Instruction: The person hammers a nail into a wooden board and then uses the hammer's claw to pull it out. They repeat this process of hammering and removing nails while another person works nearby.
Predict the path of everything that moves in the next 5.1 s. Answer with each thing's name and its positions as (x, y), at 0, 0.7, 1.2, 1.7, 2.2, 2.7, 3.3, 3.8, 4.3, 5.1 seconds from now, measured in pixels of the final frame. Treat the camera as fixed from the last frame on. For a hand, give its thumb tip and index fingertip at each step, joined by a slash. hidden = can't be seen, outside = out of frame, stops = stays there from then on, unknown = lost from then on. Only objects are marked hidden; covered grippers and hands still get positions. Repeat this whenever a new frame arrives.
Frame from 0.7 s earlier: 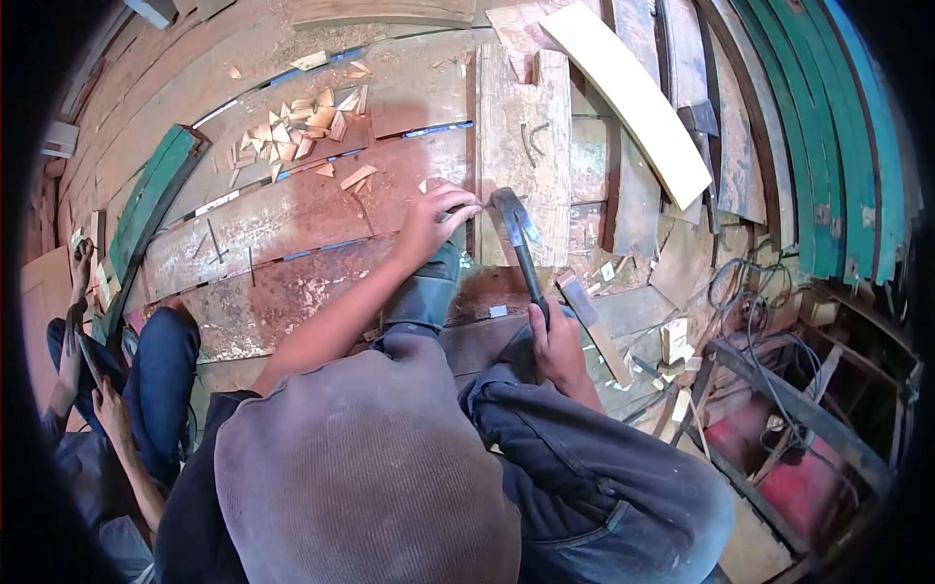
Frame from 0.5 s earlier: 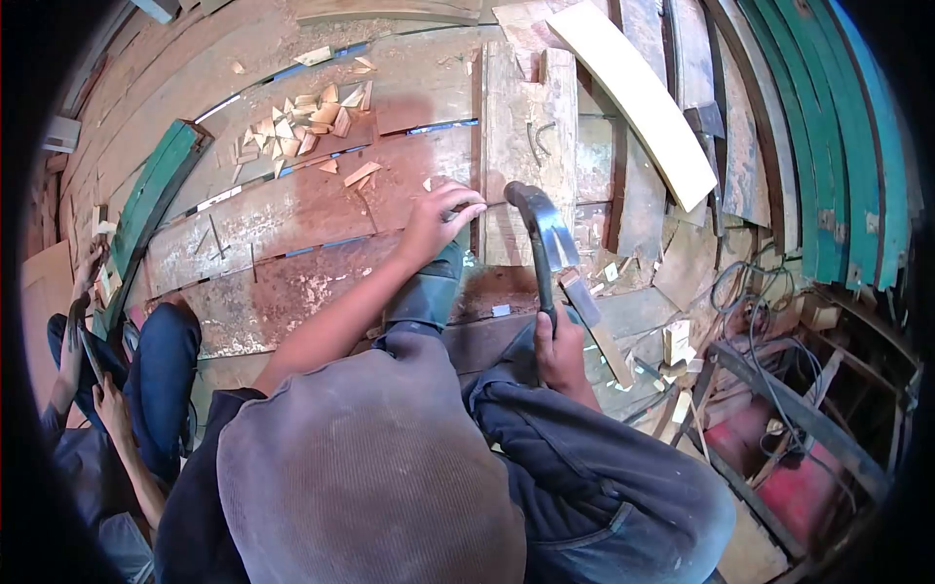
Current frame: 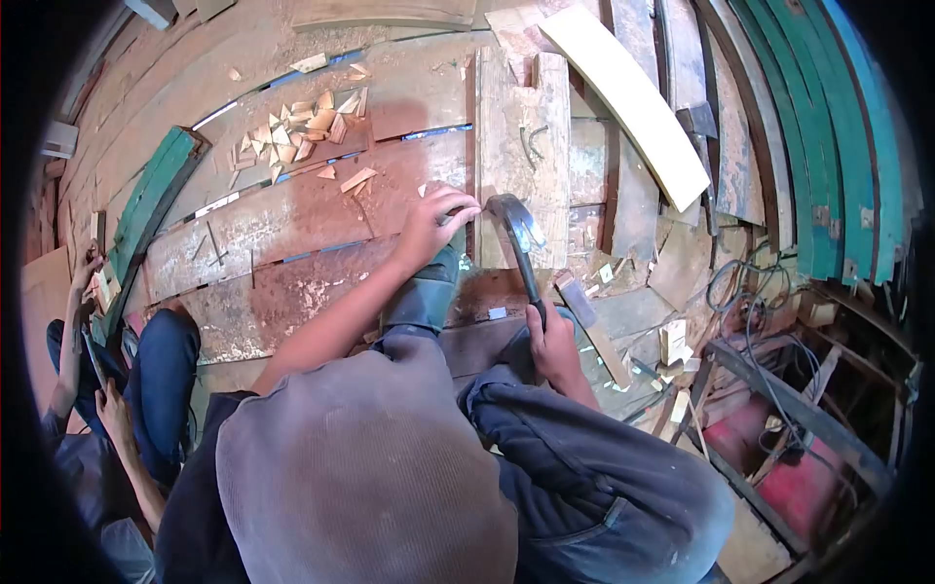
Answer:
black-handled claw hammer: (522, 253) (568, 263) (570, 265) (574, 260) stops
long metal nail: (485, 209) (500, 206) (490, 214) (481, 221) (485, 256) (485, 250) (483, 258) stops
left hand: (476, 214)/(474, 206) (476, 218)/(475, 208) (478, 188)/(481, 177) (471, 221)/(476, 210) (475, 258)/(478, 249) (473, 255)/(476, 245) (468, 251)/(473, 251) (468, 250)/(470, 245) (468, 251)/(471, 244) (469, 241)/(473, 234)
right hand: (528, 310)/(534, 311) (558, 320)/(554, 329) (564, 318)/(556, 327) stops

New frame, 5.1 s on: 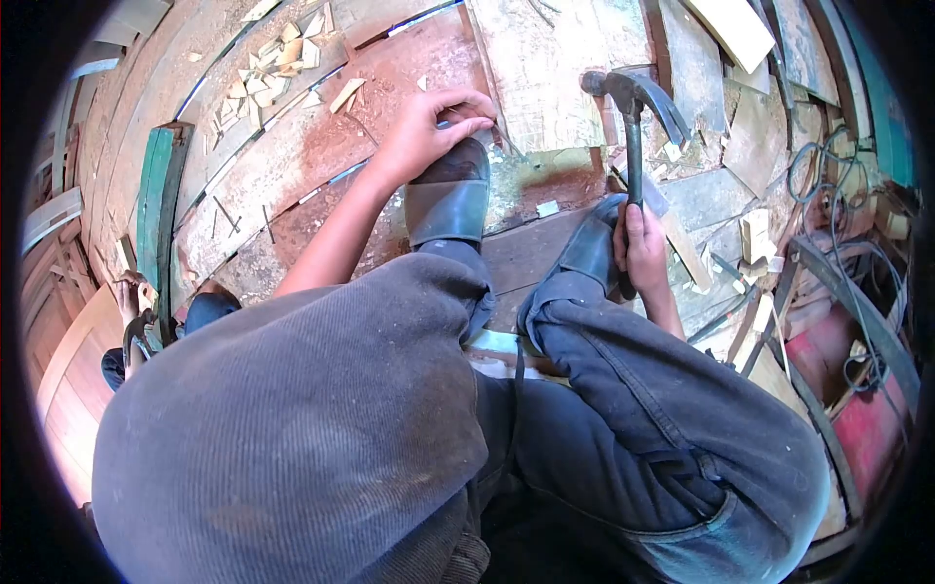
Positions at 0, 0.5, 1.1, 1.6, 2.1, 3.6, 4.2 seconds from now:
black-handled claw hammer: (633, 133) (586, 191) (598, 203) (594, 230) (567, 210) (661, 170) (662, 172)
long metal nail: (508, 142) (504, 136) (503, 137) (506, 136) (500, 130) (514, 129) (476, 107)
left hand: (486, 124)/(490, 115) (486, 118)/(488, 106) (482, 120)/(484, 106) (485, 119)/(486, 102) (484, 120)/(486, 105) (482, 131)/(484, 115) (442, 117)/(445, 108)
right hand: (631, 205)/(618, 222) (600, 258)/(607, 253) (603, 276)/(616, 265) (601, 285)/(614, 275) (595, 270)/(609, 259) (652, 231)/(639, 253) (655, 232)/(641, 254)

